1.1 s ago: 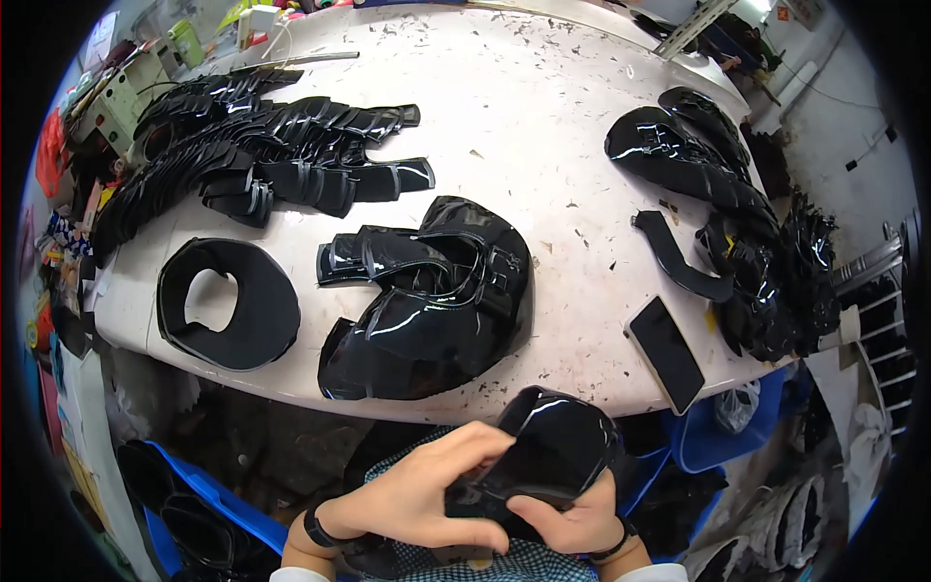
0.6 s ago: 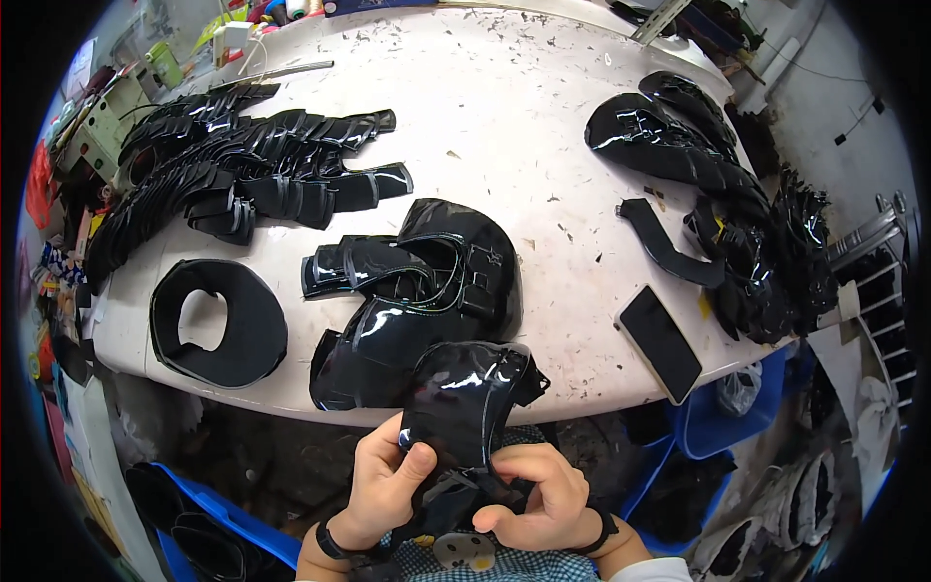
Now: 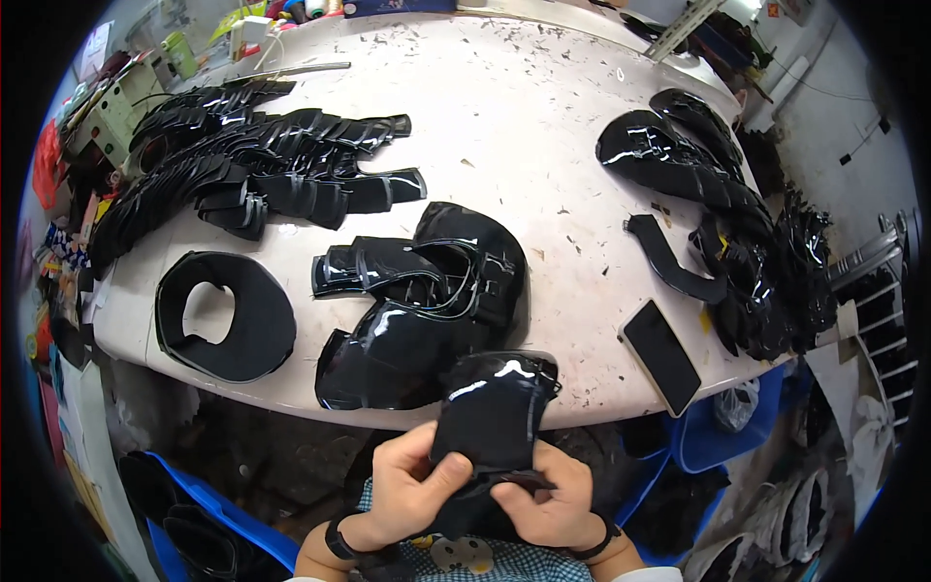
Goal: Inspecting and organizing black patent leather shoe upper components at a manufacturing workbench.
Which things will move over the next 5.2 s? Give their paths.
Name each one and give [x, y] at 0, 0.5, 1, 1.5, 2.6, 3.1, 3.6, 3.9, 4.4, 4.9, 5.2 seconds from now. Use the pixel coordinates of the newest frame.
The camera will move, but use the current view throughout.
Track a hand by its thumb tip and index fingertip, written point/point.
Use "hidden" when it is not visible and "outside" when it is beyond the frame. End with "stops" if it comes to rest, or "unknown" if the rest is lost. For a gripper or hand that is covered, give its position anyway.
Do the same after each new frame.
black patent leather shoe upper: [487, 429] [393, 388] [245, 348] [240, 328] [228, 322] stops
curved black leather strap piece: [668, 266] [668, 266] [668, 266] [668, 266] [654, 246] [644, 243] [592, 368] [585, 366] [589, 368] [520, 439] [499, 474]
left hand: [469, 457]/[472, 442] [315, 396]/[302, 378] [173, 347]/[164, 339] [169, 322]/[159, 314] outside outside outside outside outside [530, 451]/[511, 372] [508, 490]/[506, 405]
right hand: [485, 493]/[503, 463] [450, 385]/[466, 333] [196, 274]/[192, 262] [219, 269]/[200, 226] [658, 251]/[673, 230] [662, 275]/[664, 266] [558, 390]/[567, 375] [558, 387]/[566, 372] [562, 390]/[568, 376] [520, 514]/[530, 496] [499, 473]/[495, 453]

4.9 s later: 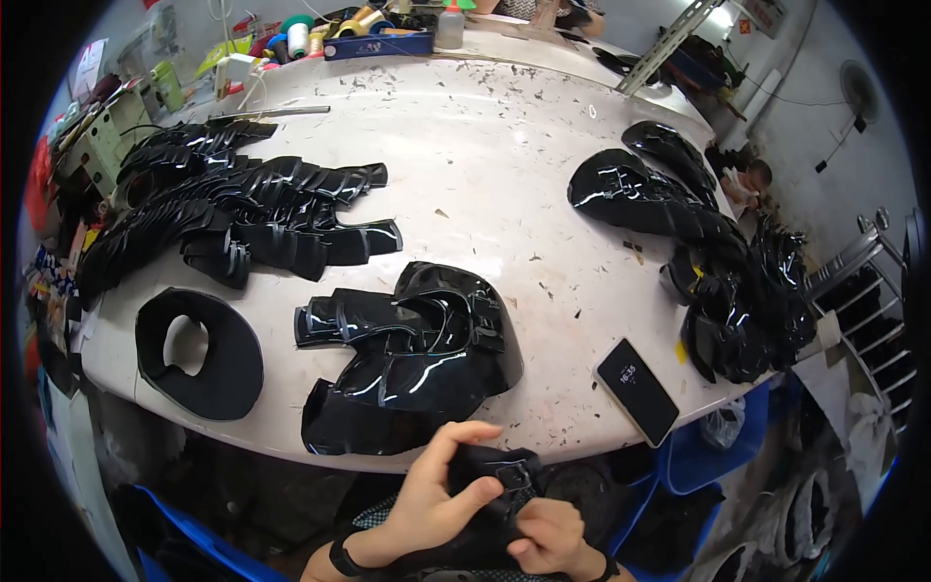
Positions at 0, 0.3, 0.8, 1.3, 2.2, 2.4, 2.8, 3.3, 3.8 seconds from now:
curved black leather strap piece: [502, 477] [479, 512] [470, 554] [412, 558] [304, 471] [305, 468] [398, 519] [460, 506] [484, 497]
black patent leather shoe upper: [460, 367] [460, 367] [460, 367] [460, 367] [509, 355] [663, 411] [516, 514] [522, 533] [514, 532]
left hand: [509, 489]/[489, 417] [491, 525]/[487, 447] [452, 547]/[457, 536] [431, 567]/[429, 547] [414, 463]/[388, 458] [412, 460]/[385, 457] [419, 525]/[432, 498] [473, 525]/[479, 470] [476, 517]/[479, 507]
right hand: [505, 546]/[515, 529] [483, 509]/[477, 491] [488, 558]/[505, 545] [429, 306]/[445, 257] [509, 318]/[526, 249] [689, 280]/[666, 234] [527, 472]/[527, 461] [493, 495]/[495, 489] [499, 485]/[497, 462]

